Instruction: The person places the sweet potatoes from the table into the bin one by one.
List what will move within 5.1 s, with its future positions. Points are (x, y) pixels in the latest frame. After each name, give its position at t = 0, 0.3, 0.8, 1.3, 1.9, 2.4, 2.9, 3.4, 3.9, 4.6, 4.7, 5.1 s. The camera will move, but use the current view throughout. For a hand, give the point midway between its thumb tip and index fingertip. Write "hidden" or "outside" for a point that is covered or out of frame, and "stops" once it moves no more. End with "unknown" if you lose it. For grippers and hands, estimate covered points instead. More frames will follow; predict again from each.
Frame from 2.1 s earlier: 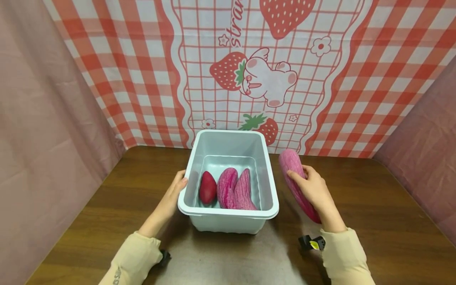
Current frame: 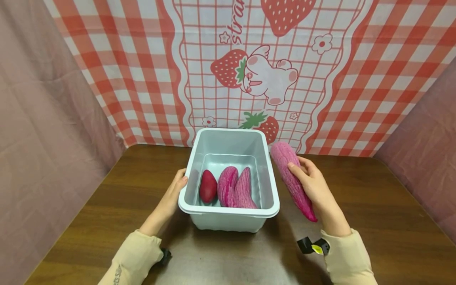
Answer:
long pink-purple sweet potato: (292, 181) (292, 182) (290, 181) (288, 180) (287, 180) (282, 179) (278, 179) (275, 178) (273, 176) (270, 177) (269, 176) (267, 174)
right hand: (294, 160) (294, 160) (292, 160) (291, 160) (290, 160) (284, 163) (281, 166) (280, 169) (279, 168) (277, 169) stops

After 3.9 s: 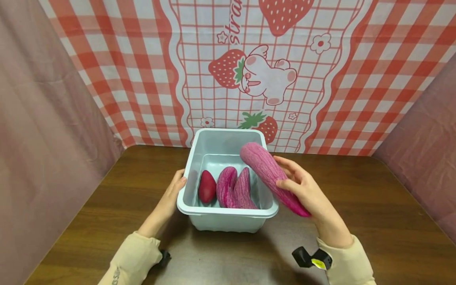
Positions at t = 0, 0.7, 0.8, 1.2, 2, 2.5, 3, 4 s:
long pink-purple sweet potato: (271, 177) (269, 177) (268, 177) (266, 175) (265, 174) (261, 173) (255, 169) (242, 182)
right hand: (278, 169) (275, 170) (275, 170) (274, 168) (272, 166) (266, 167) (258, 165) (240, 175)

